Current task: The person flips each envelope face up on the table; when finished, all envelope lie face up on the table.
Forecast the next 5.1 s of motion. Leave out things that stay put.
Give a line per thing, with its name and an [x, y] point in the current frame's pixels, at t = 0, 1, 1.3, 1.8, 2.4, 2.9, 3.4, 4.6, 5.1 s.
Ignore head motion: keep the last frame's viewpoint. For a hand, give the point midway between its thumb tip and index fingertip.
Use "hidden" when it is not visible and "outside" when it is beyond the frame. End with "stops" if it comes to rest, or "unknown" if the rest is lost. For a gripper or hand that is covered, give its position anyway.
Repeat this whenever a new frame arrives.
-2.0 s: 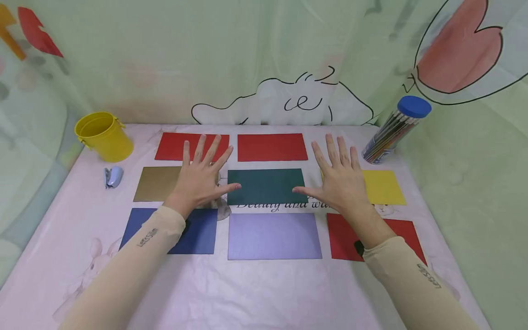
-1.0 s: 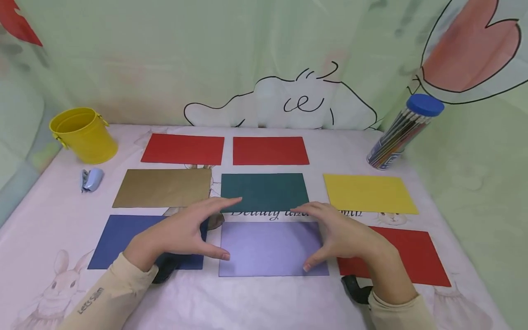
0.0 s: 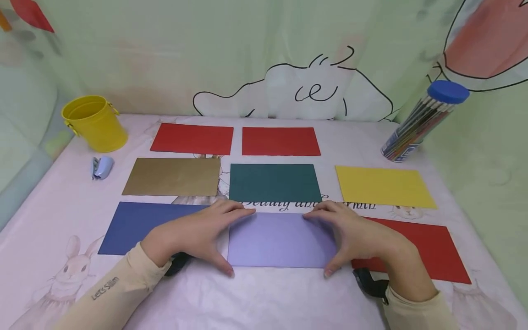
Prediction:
lavender envelope: [282, 240] [282, 238] [283, 237] [282, 222] [284, 222] [282, 229] [280, 233] stops
left hand: [257, 241] [256, 239] [256, 235] [253, 204] [252, 197] [255, 220] [251, 225] [254, 177] [256, 184]
right hand: [322, 243] [325, 244] [328, 238] [334, 205] [332, 197] [331, 218] [327, 229] [316, 184] [318, 186]

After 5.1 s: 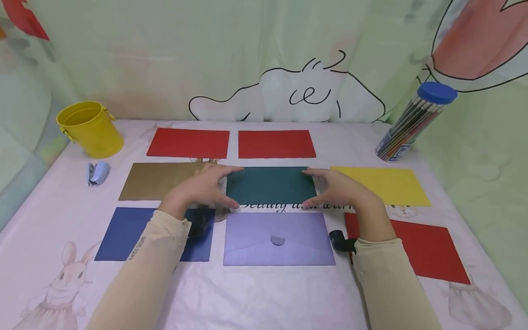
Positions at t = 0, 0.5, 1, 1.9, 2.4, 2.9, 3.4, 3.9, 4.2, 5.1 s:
dark green envelope: [271, 185] [270, 186] [270, 186] [273, 173] [274, 168] [274, 172] [273, 177] [273, 182] stops
left hand: [252, 186] [251, 187] [251, 185] [246, 157] [244, 155] [246, 157] [250, 172] [251, 177] [251, 184] [251, 184]
right hand: [314, 187] [315, 189] [313, 188] [321, 156] [325, 151] [324, 154] [319, 171] [317, 178] stops

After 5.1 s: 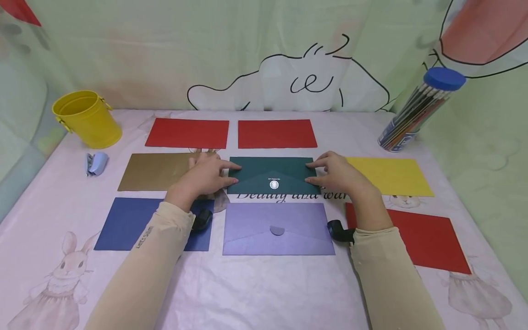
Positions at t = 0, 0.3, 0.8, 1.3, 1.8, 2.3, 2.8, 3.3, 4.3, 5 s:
dark blue envelope: [158, 224] [158, 224] [158, 224] [158, 224] [158, 224] [155, 228] [153, 225] [155, 204] [156, 201] [157, 213]
left hand: [250, 176] [253, 172] [245, 164] [161, 205] [146, 215] [149, 229] [141, 221] [124, 196] [128, 188] [138, 208]
right hand: [319, 173] [319, 170] [277, 182] [210, 212] [204, 227] [207, 231] [205, 228] [205, 192] [210, 188] [211, 207]

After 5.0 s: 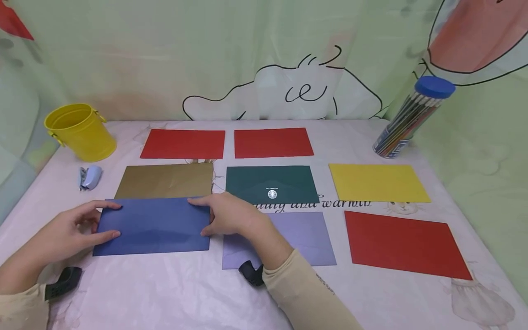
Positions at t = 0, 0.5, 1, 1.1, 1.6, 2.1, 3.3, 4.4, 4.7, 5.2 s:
dark blue envelope: [153, 225] [154, 232] [156, 235] stops
gold envelope: [166, 182] [166, 182] [166, 182] [166, 182] [166, 182] [165, 184] [165, 183] [167, 166] [169, 171] [169, 180]
left hand: [133, 220] [135, 223] [134, 219] [134, 214] [140, 186] [148, 188] [151, 186] [143, 159] [147, 167] [151, 177]
right hand: [209, 217] [210, 224] [211, 226] [212, 223] [226, 198] [222, 186] [213, 187] [212, 157] [213, 164] [214, 175]

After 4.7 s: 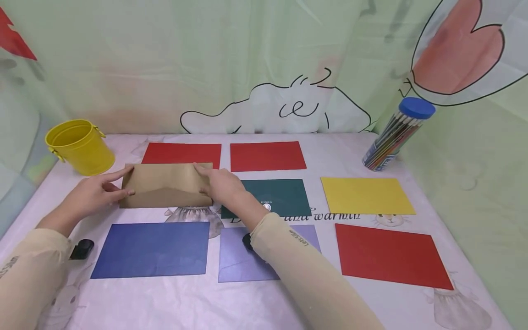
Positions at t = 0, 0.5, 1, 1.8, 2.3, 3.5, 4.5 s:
left hand: [145, 180] [149, 190] [151, 192] [204, 150] [244, 153] [253, 161] [248, 143]
right hand: [210, 177] [211, 187] [212, 189] [261, 163] [299, 159] [303, 164] [307, 149]

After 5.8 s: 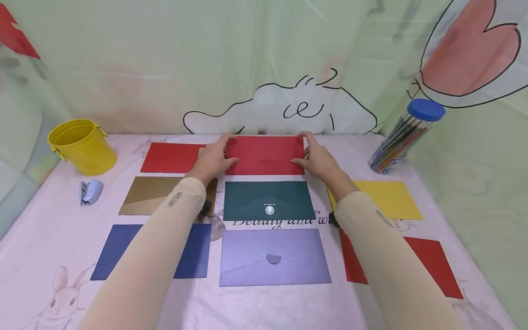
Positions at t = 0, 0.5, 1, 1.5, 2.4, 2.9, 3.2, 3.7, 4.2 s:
left hand: [249, 149] [251, 154] [248, 155] [234, 150] [170, 154] [171, 155] [171, 155] [171, 155] [164, 146]
right hand: [308, 149] [307, 155] [305, 164] [271, 155] [227, 159] [230, 163] [230, 163] [228, 165] [226, 150]

